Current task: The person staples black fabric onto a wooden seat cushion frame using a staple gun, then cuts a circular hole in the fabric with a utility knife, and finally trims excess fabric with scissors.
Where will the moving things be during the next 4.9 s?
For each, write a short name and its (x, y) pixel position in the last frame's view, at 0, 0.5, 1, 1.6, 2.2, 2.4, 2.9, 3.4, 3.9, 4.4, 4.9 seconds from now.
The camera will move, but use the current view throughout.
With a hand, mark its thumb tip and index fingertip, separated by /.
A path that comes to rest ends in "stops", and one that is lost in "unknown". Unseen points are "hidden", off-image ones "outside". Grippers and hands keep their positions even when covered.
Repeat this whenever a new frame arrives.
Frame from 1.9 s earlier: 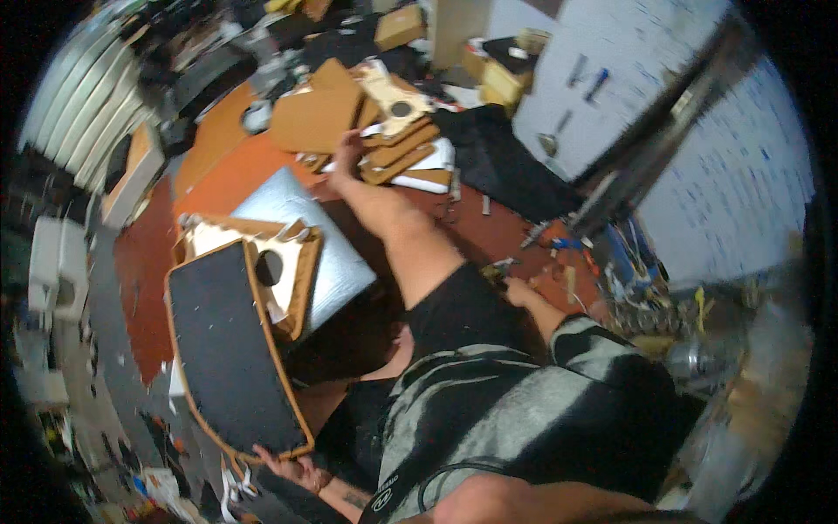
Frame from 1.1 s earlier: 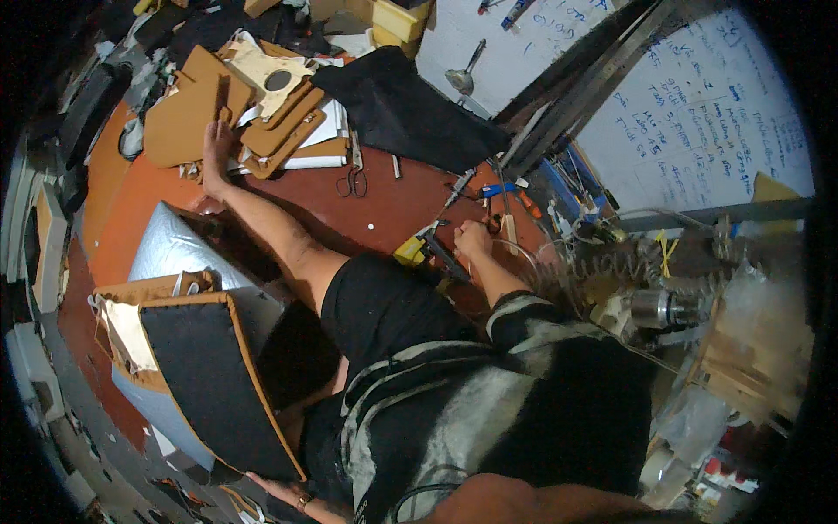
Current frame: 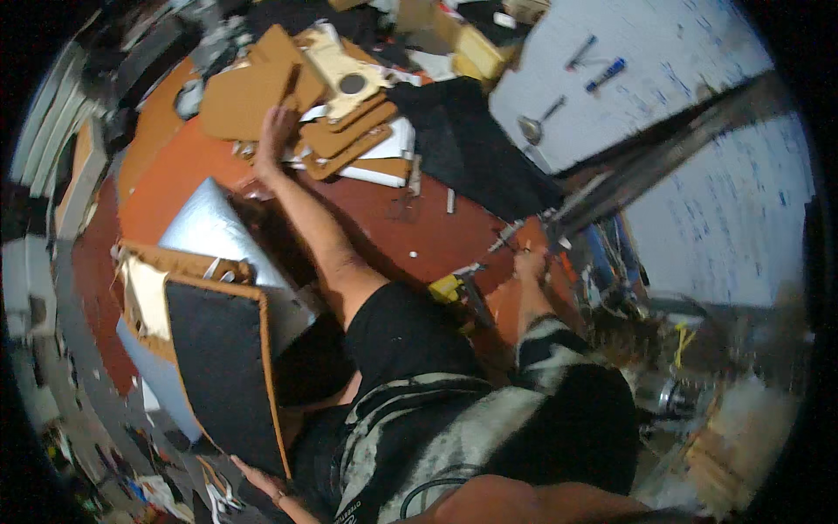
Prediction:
tan cushion panel with black fabric backing: (227, 371) (243, 348) (248, 369) (239, 394) (241, 393) (241, 391) (242, 392) (243, 390) (242, 390) (239, 395) (239, 397)
blue utility knife: (495, 237) (406, 221) (279, 331) (229, 387) (206, 410) (204, 404) (205, 402) (212, 387) stops
left hand: (231, 458)/(237, 449) (231, 454)/(239, 447) (228, 457)/(240, 456) (306, 380)/(259, 357) (289, 367)/(263, 349) (289, 367)/(264, 348) (286, 368)/(266, 348) (288, 366)/(265, 347) (292, 366)/(266, 348) (240, 348)/(231, 347) (241, 349)/(235, 347)
right hand: (521, 249)/(529, 254) (422, 215)/(415, 207) (319, 301)/(323, 299) (275, 340)/(251, 328) (243, 360)/(229, 363) (242, 353)/(228, 361) (241, 351)/(226, 356) (255, 335)/(229, 340) (258, 342)/(235, 337) (257, 342)/(227, 335) (258, 341)/(234, 337)

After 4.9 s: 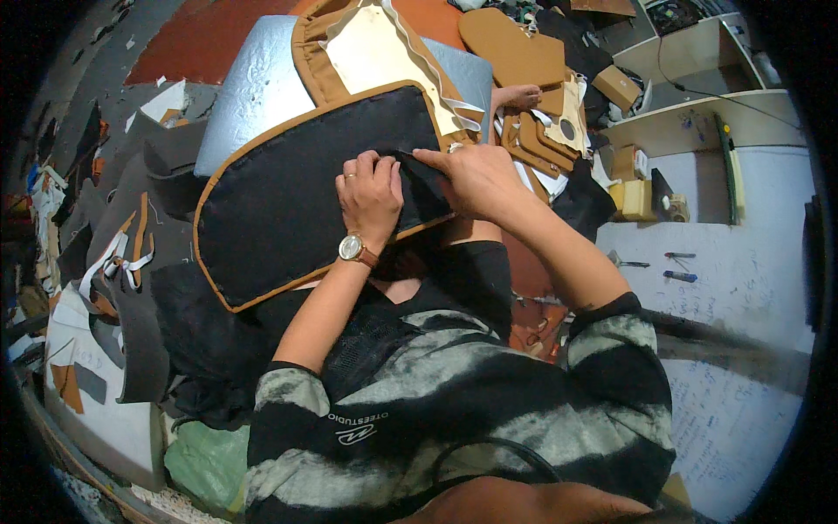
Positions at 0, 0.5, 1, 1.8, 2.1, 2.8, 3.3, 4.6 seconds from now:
tan cushion panel with black fabric backing: (323, 194) (321, 195) (330, 194) (449, 77) (453, 210) (458, 217) stops
blue utility knife: (416, 156) (414, 159) (490, 182) outside (452, 84) (498, 185) (503, 183) (454, 147)
left hand: (396, 167)/(391, 160) (396, 168)/(390, 162) (388, 164)/(384, 154) (346, 157)/(346, 166) (431, 280)/(417, 293) (430, 200)/(425, 171) (437, 174)/(441, 159) (424, 194)/(432, 179)
right hand: (445, 181)/(420, 155) (447, 184)/(425, 160) (472, 195)/(481, 172) outside (444, 101)/(440, 91) (489, 186)/(491, 172) (490, 190)/(494, 180) (468, 150)/(438, 153)

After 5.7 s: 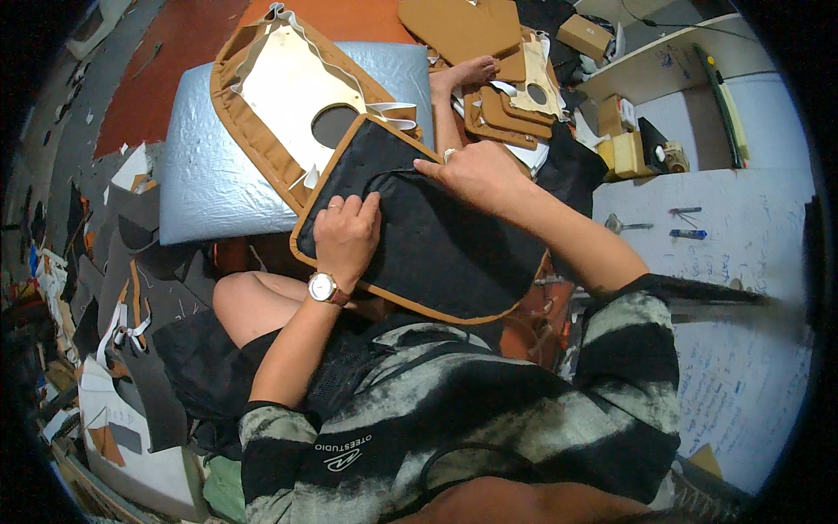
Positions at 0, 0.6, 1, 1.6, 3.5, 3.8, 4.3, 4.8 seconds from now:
tan cushion panel with black fabric backing: (419, 225) (428, 224) (420, 205) (407, 209) (407, 208) (407, 207) (405, 205) (416, 206)
blue utility knife: (419, 170) (573, 223) (562, 189) (499, 182) (393, 170) (398, 165) (403, 179) (547, 231)
left hand: (374, 208)/(375, 198) (348, 168)/(335, 151) (312, 198)/(287, 193) (354, 210)/(346, 188) (365, 189)/(357, 188) (365, 186)/(357, 185) (363, 188)/(356, 186) (350, 149)/(343, 134)
right hand: (448, 175)/(419, 166) (559, 219)/(565, 215) (545, 187)/(538, 187) (486, 186)/(495, 166) (409, 177)/(375, 169) (415, 174)/(380, 165) (427, 198)/(400, 173) (523, 229)/(524, 226)

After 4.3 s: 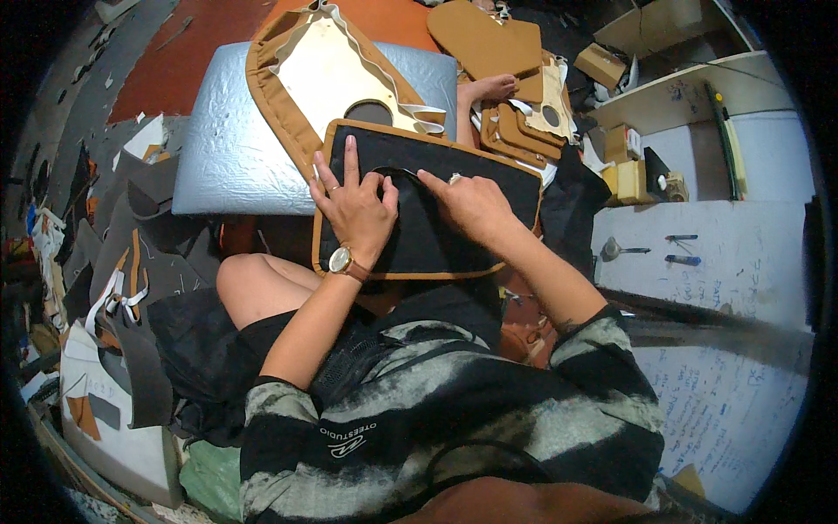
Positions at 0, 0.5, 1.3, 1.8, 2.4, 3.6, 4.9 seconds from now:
tan cushion panel with black fabric backing: (423, 204) (431, 208) (412, 171) (409, 168) stops
blue utility knife: (424, 179) (549, 246) (475, 103) (472, 194) (431, 193) (452, 220) (455, 246)
left hand: (385, 183)/(378, 181) (379, 144)/(374, 129) (401, 239)/(398, 186) (397, 229)/(404, 213) (395, 237)/(406, 220) (405, 237)/(405, 222) (424, 220)/(422, 214)
right hand: (445, 201)/(422, 174) (527, 242)/(528, 239) (459, 108)/(466, 91) (479, 206)/(474, 190) (440, 201)/(420, 197) (466, 238)/(454, 213) (458, 262)/(456, 231)

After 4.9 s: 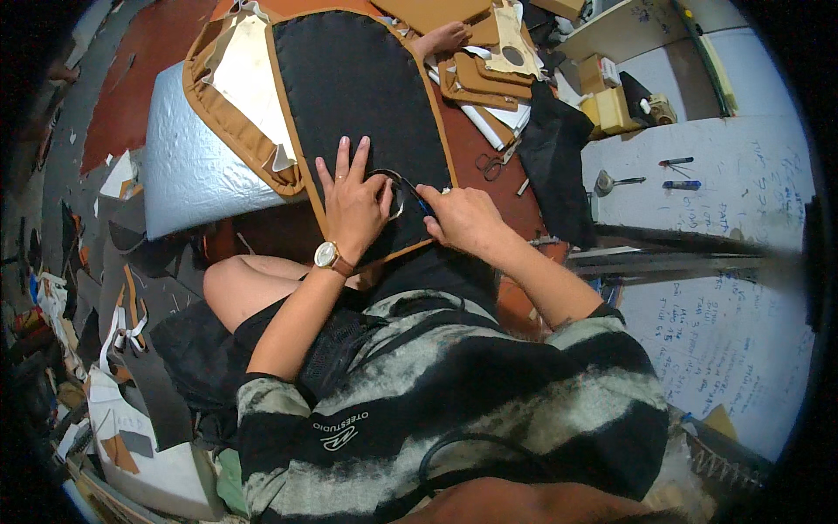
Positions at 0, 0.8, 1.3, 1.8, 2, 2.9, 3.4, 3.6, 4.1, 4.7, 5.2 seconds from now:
tan cushion panel with black fabric backing: (364, 131) (368, 133) (366, 135) (366, 135) (362, 136) (377, 174) (360, 139) (339, 38) (372, 146) (318, 106) (49, 136)
blue utility knife: (423, 206) (421, 254) (511, 202) hidden hidden (524, 269) stops
round black fabric cutout: (386, 191) (389, 192) (201, 172) hidden hidden hidden hidden hidden hidden hidden hidden
left hand: (386, 185)/(384, 180) (383, 178)/(378, 176) (187, 174)/(193, 172) (263, 254)/(271, 243) (328, 207)/(332, 199) (321, 266)/(354, 249) (337, 367)/(379, 257) (345, 305)/(345, 207) (335, 241)/(321, 199) (154, 240)/(178, 192) (62, 169)/(72, 168)
right hand: (430, 222)/(423, 190) (410, 241)/(421, 223) (507, 181)/(508, 171) (476, 211)/(483, 205) (445, 177)/(439, 178) (518, 231)/(425, 207) (576, 262)/(459, 212) (498, 185)/(463, 121) (507, 137)/(492, 132) (483, 124)/(454, 110) (496, 229)/(506, 224)

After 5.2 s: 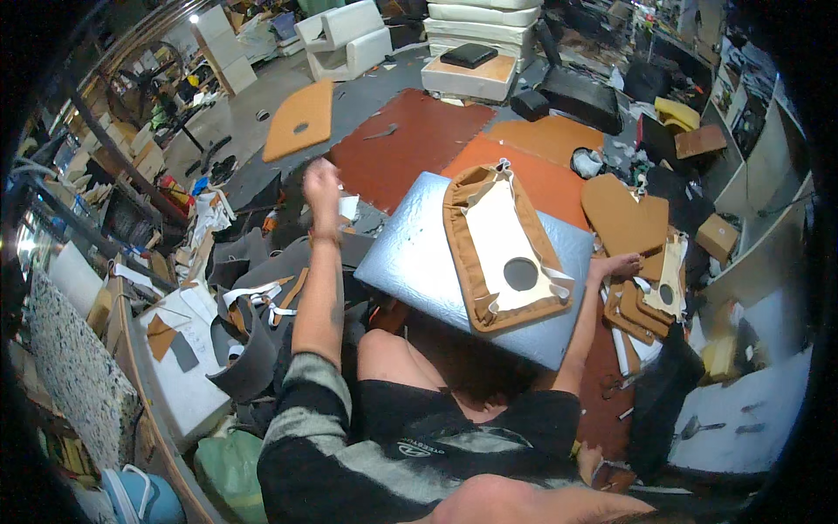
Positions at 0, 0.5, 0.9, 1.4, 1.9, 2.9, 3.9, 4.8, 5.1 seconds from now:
tan cushion panel with black fabric backing: (299, 121) (295, 158) stops
wooden panel with loose tan upholstery: (504, 246) (504, 246) (504, 258) (479, 246) (507, 327) (485, 321) (468, 322) (515, 282) (516, 280)
metal scissors: (618, 384) (618, 384) (618, 384) (623, 380) (598, 405) (554, 375) hidden (558, 308) (567, 357)
tan upholstery strip: hidden hidden hidden hidden hidden (534, 365) (566, 338) (505, 298) (505, 298)
left hand: (327, 169)/(333, 176) (480, 318)/(484, 344) (451, 308)/(458, 320) (404, 279)/(411, 272) (461, 327)/(462, 301) (516, 363)/(516, 362) (541, 345)/(538, 341) (494, 340)/(476, 335) (527, 350)/(521, 341)
right hand: (582, 440)/(592, 440) (558, 459)/(570, 458) (585, 452)/(588, 455) (593, 377)/(611, 385) (590, 405)/(589, 405) (566, 386)/(560, 359) (457, 387)/(450, 368) (561, 332)/(578, 310) (580, 375)/(588, 355)

